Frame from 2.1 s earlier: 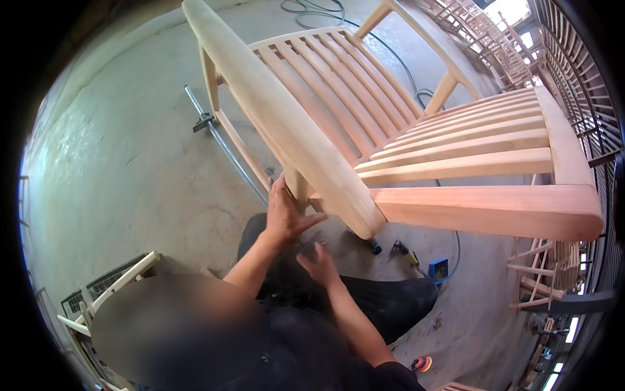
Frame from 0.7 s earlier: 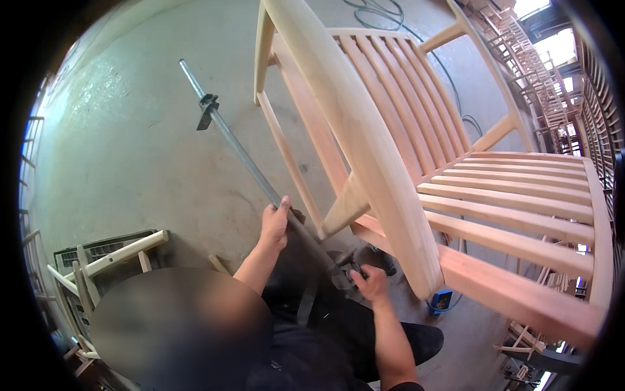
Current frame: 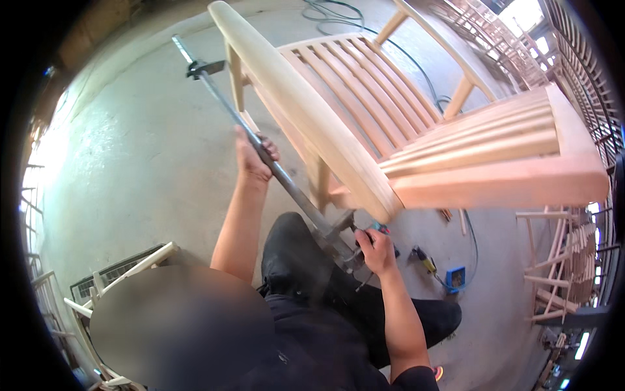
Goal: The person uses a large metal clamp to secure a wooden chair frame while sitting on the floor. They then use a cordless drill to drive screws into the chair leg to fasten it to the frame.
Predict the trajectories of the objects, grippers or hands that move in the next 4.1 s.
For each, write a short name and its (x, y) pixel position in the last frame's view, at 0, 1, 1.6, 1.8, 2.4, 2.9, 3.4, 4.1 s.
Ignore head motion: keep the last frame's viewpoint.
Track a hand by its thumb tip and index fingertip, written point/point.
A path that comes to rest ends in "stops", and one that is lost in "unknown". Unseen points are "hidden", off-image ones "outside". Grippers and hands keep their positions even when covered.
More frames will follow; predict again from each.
long metal pipe clamp: (269, 161) (278, 163) (260, 220) (264, 243) (316, 314) (313, 292) (300, 271) (298, 278)
left hand: (234, 126)/(258, 137) (238, 119)/(261, 132) (166, 158)/(211, 176) (154, 193)/(210, 210) (192, 316)/(262, 315) (190, 290)/(265, 295) (210, 250)/(263, 256) (194, 264)/(244, 261)
right hand: (358, 233)/(363, 239) (385, 257)/(358, 272) (414, 287)/(402, 268) (413, 309)/(388, 295) (457, 293)/(436, 280) (448, 299)/(421, 284) (434, 290)/(412, 287) (438, 290)/(415, 286)

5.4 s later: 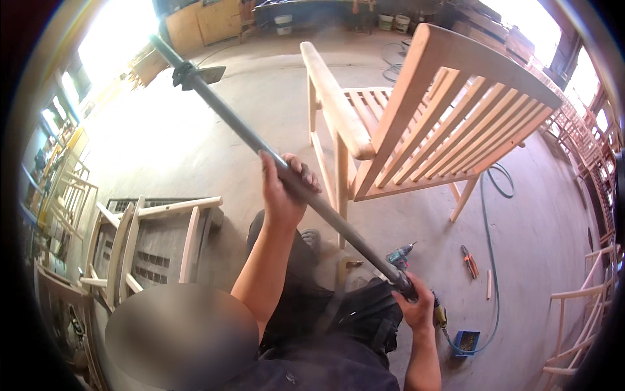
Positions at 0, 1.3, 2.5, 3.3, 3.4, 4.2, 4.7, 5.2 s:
long metal pipe clamp: (288, 176) (402, 274) (391, 282) (356, 295) (348, 284) (315, 155) (323, 150) (327, 152)
left hand: (260, 153)/(295, 170) (442, 265)/(436, 273) (429, 264)/(422, 274) (379, 304)/(387, 300) (370, 277)/(377, 280) (299, 114)/(303, 123) (311, 115)/(315, 121) (314, 113)/(319, 117)
right hand: (395, 294)/(407, 273) outside outside (435, 380)/(443, 376) (441, 370)/(449, 366) (376, 258)/(389, 228) (370, 236)/(383, 216) (368, 229)/(375, 206)

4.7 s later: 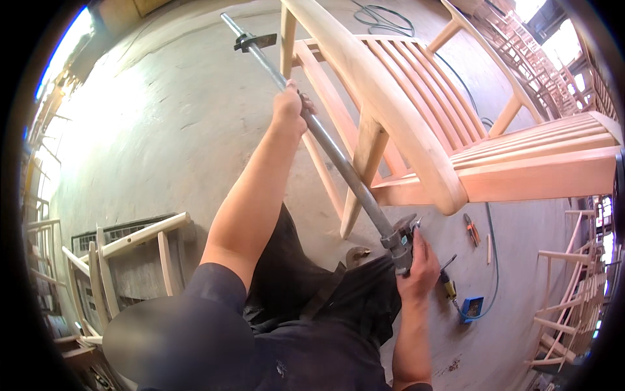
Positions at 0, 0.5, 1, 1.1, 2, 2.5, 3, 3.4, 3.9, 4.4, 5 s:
long metal pipe clamp: (322, 139) (328, 139) (332, 141) (328, 135) (307, 103) (303, 112) (301, 92) (308, 103) (324, 132) (330, 146) (328, 148)
left hand: (291, 81)/(299, 90) (295, 77)/(303, 83) (298, 86)/(315, 95) (299, 85)/(315, 96) (264, 58)/(277, 54) (261, 66)/(278, 58) (259, 38)/(269, 38) (259, 38)/(264, 40) (281, 55)/(290, 63) (294, 77)/(303, 89) (293, 80)/(302, 92)
right hand: (401, 252)/(417, 229) (398, 244)/(408, 218) (397, 236)/(403, 218) (395, 238)/(402, 218) (367, 251)/(393, 228) (371, 257)/(399, 230) (373, 267)/(412, 238) (369, 256)/(400, 225) (372, 248)/(400, 221) (367, 250)/(407, 219) (398, 278)/(410, 270)

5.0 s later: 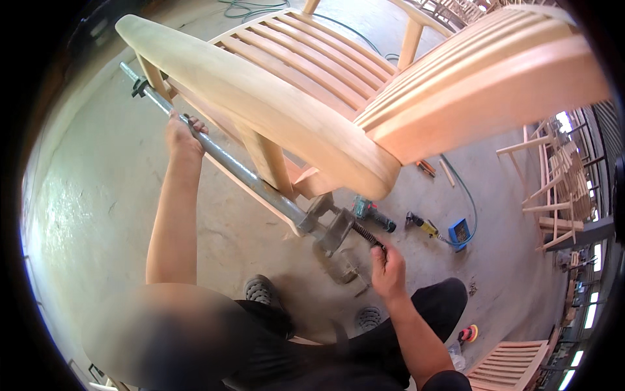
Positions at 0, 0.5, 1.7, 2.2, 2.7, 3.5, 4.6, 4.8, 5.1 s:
right hand: (368, 254)/(376, 240) (393, 253)/(395, 242) (348, 279)/(343, 275) (373, 218)/(374, 218) (394, 240)/(389, 248) (355, 266)/(346, 272) (376, 213)/(379, 213) (349, 246)/(347, 246) (373, 248)/(372, 247)

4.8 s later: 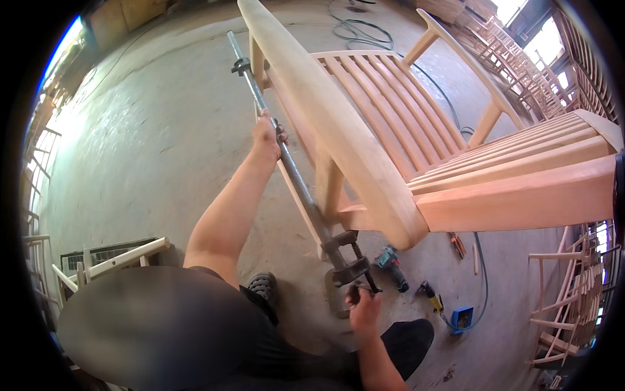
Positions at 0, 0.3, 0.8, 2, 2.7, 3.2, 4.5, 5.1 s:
long metal pipe clamp: (292, 171) (291, 174) (293, 179) (293, 179) (297, 176) (297, 177) (304, 189) (302, 190)
left hand: (264, 109)/(273, 121) (262, 110)/(272, 122) (263, 111)/(273, 123) (265, 117)/(274, 129) (264, 107)/(276, 120) (262, 109)/(276, 119) (266, 126)/(283, 137) (266, 123)/(283, 134)
right hand: (361, 287)/(359, 286) (381, 297)/(380, 296) (353, 293)/(348, 294) (349, 297)/(349, 296) (368, 296)/(379, 283) (348, 281)/(383, 269) (418, 326)/(409, 290) (410, 314)/(400, 287)

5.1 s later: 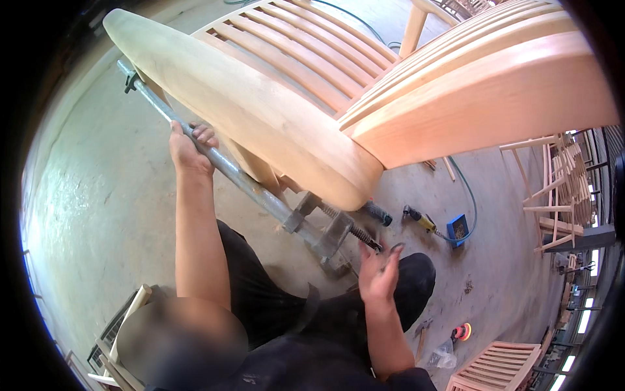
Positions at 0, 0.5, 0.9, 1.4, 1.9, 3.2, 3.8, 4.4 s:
long metal pipe clamp: (231, 172) (233, 171) (230, 170) (223, 170) (228, 161) (209, 223) (213, 183) (223, 192)
left hand: (173, 121)/(193, 124) (173, 119)/(193, 123) (173, 119)/(193, 122) (173, 121)/(193, 126) (175, 120)/(194, 126) (108, 166)/(116, 161) (134, 147)/(149, 132) (152, 155)/(166, 148)
right hand: (404, 254)/(381, 228) (405, 270)/(388, 243) (389, 261)/(374, 240) (411, 260)/(394, 231) (393, 290)/(395, 271) (372, 289)/(378, 250) (355, 271)/(364, 233) (321, 255)/(330, 216)

